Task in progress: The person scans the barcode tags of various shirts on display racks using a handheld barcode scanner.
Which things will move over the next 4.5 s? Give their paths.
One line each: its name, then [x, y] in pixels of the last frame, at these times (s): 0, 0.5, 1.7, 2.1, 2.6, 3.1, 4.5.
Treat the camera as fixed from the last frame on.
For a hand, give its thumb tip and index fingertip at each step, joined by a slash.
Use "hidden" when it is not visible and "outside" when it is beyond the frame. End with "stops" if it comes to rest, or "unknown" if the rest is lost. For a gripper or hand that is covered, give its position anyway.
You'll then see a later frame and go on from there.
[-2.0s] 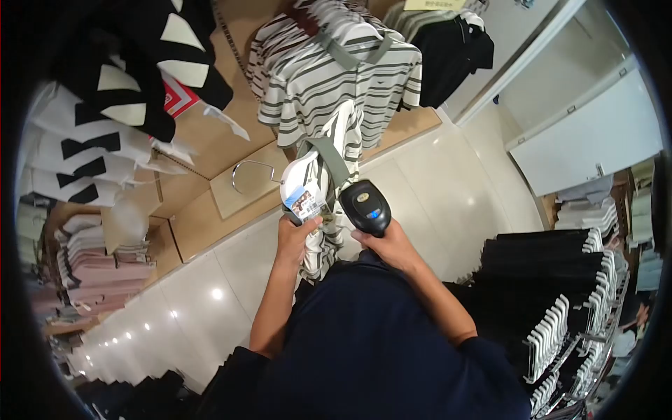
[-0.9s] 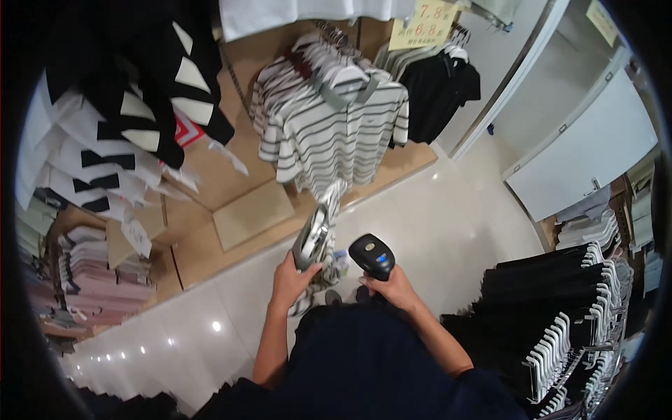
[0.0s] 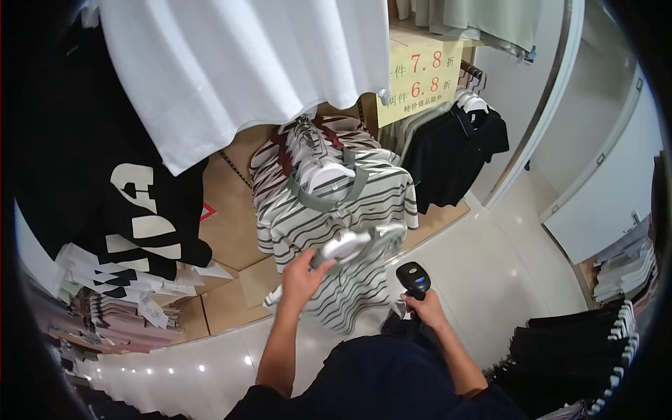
black handheld barcode scanner: [414, 281] [429, 251] [429, 183] [406, 221] [366, 239] [370, 248] [367, 246]
green-striped white polo shirt on hanger: [352, 271] [360, 208] [354, 209] [328, 206] stops
left hand: [333, 262]/[318, 255] [321, 187]/[308, 199] [334, 200]/[309, 186] [279, 171]/[273, 163] [293, 148]/[289, 141] [302, 142]/[299, 134] [296, 153]/[300, 147]
right hand: [402, 297]/[406, 300] [421, 265]/[424, 268] [416, 202]/[417, 193] [393, 237]/[396, 229] [352, 254]/[356, 248] [354, 258]/[357, 256] [351, 255]/[356, 258]

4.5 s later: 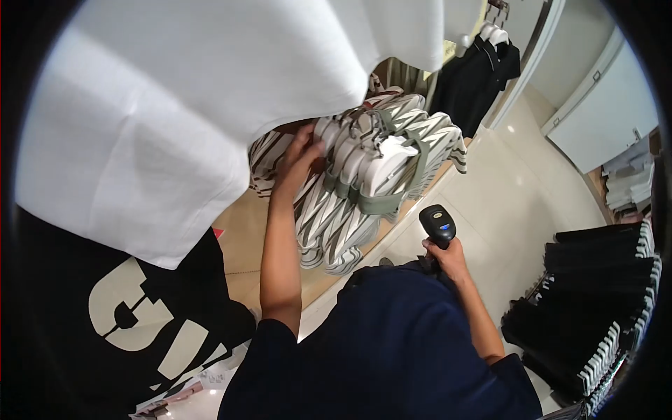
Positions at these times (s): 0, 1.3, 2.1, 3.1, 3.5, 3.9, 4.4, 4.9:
black handheld barcode scanner: [438, 227] [436, 227] [434, 228] [433, 230] [442, 237] [448, 239] [487, 239] [500, 247]
left hand: [319, 140]/[317, 128] [334, 156]/[337, 138] [351, 138]/[335, 114] [335, 152]/[330, 141] [338, 151]/[330, 139] [365, 178]/[355, 169] [350, 167]/[336, 156] [355, 191]/[348, 179]
right hand: [424, 243]/[427, 243] [422, 242]/[427, 241] [421, 244]/[426, 242] [421, 246]/[427, 243] [430, 252]/[435, 252] [436, 255]/[441, 254] [478, 255]/[481, 255] [495, 264]/[497, 263]

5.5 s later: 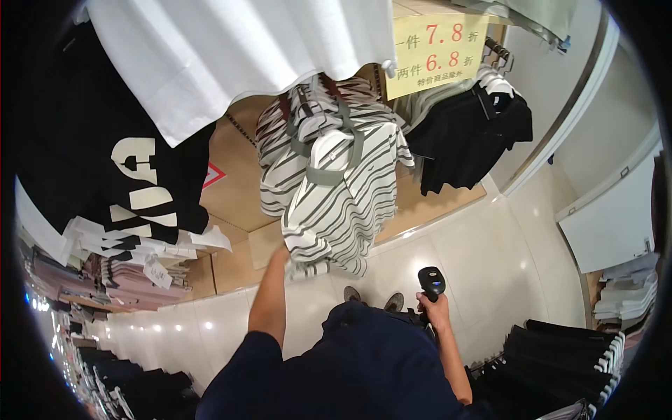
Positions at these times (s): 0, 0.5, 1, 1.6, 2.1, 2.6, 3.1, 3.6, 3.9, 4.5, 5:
black handheld barcode scanner: [432, 283] [370, 274] [321, 301] [362, 298] [331, 291] [354, 287] [384, 253] [392, 238] [381, 260] [387, 270] [402, 250]
green-striped white polo shirt on hanger: [307, 262] [282, 346] [242, 320] [203, 298] [189, 289] [200, 261] [233, 253] [259, 269] [245, 265] [240, 266] [256, 280]
left hand: [302, 237]/[305, 231] [267, 330]/[267, 336] [222, 338]/[221, 337] [143, 357]/[139, 346] [133, 360]/[131, 345] [136, 349]/[136, 337] [142, 346]/[141, 329] [180, 322]/[179, 316] [180, 326]/[175, 317] [158, 353]/[150, 334] [161, 333]/[160, 326]
right hand: [418, 295]/[421, 297] [366, 291]/[376, 291] [314, 312]/[318, 311] [359, 289]/[358, 294] [324, 286]/[325, 288] [345, 284]/[345, 287] [389, 242]/[378, 250] [382, 237]/[383, 238] [371, 259]/[372, 262] [381, 263]/[378, 271] [392, 251]/[388, 249]

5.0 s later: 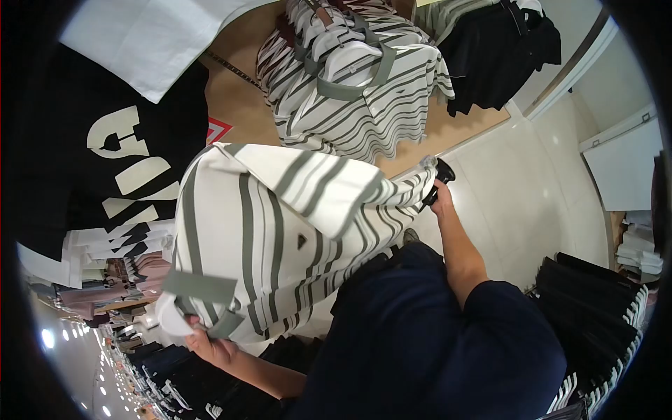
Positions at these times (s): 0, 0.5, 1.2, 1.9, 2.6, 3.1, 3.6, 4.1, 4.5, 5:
black handheld barcode scanner: [441, 176] [356, 178] [337, 227] [335, 214] [318, 266] [317, 256] [287, 140] [326, 123] [345, 150] [372, 185]
green-striped white polo shirt on hanger: [368, 115] [368, 115] [368, 115] [368, 115] [368, 115] [368, 115] [368, 115] [405, 81] [370, 104] [370, 104]
green-striped white polo shirt on hanger: [289, 236] [328, 242] [323, 240] [326, 277] [315, 269] [315, 258] [301, 228] [305, 167] [315, 82] [309, 80]
left hand: [193, 330]/[191, 321] [294, 248]/[287, 230] [315, 253]/[308, 247] [322, 266]/[310, 253] [295, 255]/[296, 242] [312, 250]/[304, 235] [265, 227]/[254, 217] [300, 159]/[297, 144] [329, 61]/[328, 50] [320, 54]/[318, 40]
right hand: [430, 179]/[426, 177] [363, 215]/[346, 198] [331, 253]/[330, 245] [329, 245]/[329, 233] [322, 290]/[326, 276] [324, 281]/[324, 261] [305, 159]/[299, 128] [343, 141]/[341, 117] [345, 174]/[347, 146] [366, 204]/[373, 191]

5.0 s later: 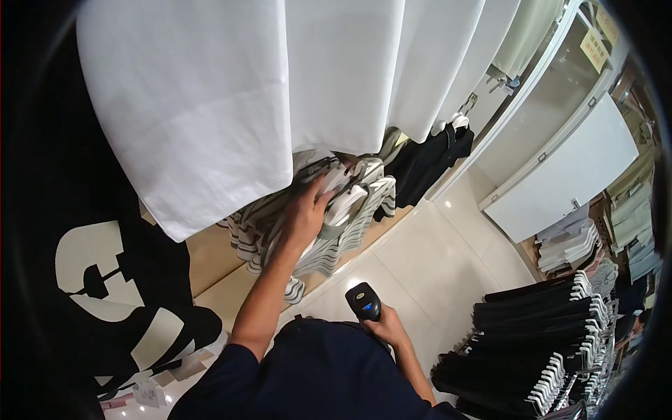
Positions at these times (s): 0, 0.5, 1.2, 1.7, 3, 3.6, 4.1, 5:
black handheld barcode scanner: [364, 303] [361, 308] [366, 326] [381, 328] [424, 259] [390, 334] [423, 335] [350, 303]
green-striped white polo shirt on hanger: hidden [305, 193] [271, 339] [302, 388] [382, 328] [389, 312] [364, 333] [318, 355]
left hand: [331, 195]/[325, 179] [304, 210]/[301, 196] [278, 348]/[267, 342] outside [342, 385]/[330, 384] [391, 359]/[377, 348] [376, 353]/[369, 346] [291, 368]/[275, 363]
right hand: [364, 320]/[365, 308] [362, 324]/[363, 313] [373, 342]/[367, 326] [382, 345]/[387, 344] [427, 277]/[411, 276] [392, 351]/[376, 341] [424, 352]/[419, 354] [362, 317]/[355, 298]

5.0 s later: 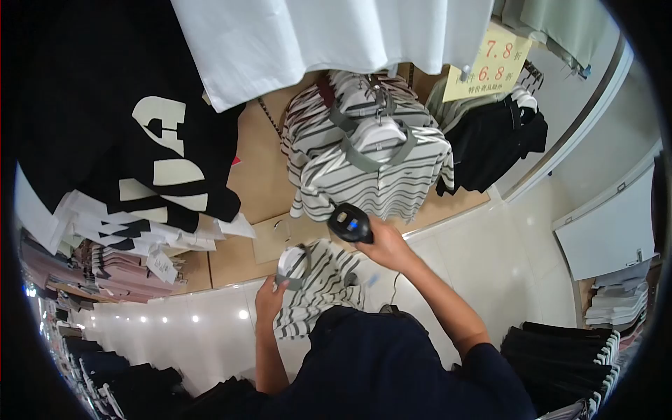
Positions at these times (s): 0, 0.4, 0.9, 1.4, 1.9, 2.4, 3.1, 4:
black handheld barcode scanner: [351, 225] [317, 174] [331, 205] [361, 230] [366, 237] [362, 246] [396, 280] [454, 284]
green-striped white polo shirt on hanger: [378, 181] [401, 166] [391, 163] [380, 178] stops
green-striped white polo shirt on hanger: [317, 283] [282, 242] [354, 140] [348, 147] hidden hidden hidden hidden
green-striped white polo shirt on hanger: hidden hidden hidden hidden [334, 138] [307, 194] [291, 297] [305, 248]
left hand: [287, 282]/[277, 275] [274, 245]/[266, 239] [352, 142]/[349, 138] [341, 144]/[340, 134] [337, 132]/[339, 119] [322, 180]/[326, 176] [269, 315]/[261, 316] [173, 376]/[152, 342]
right hand: [356, 243]/[358, 224] [326, 187]/[330, 168] [337, 225]/[340, 200] [356, 248]/[365, 234] [363, 255]/[370, 239] [359, 265]/[364, 250] [387, 295]/[393, 299] [456, 277]/[446, 281]

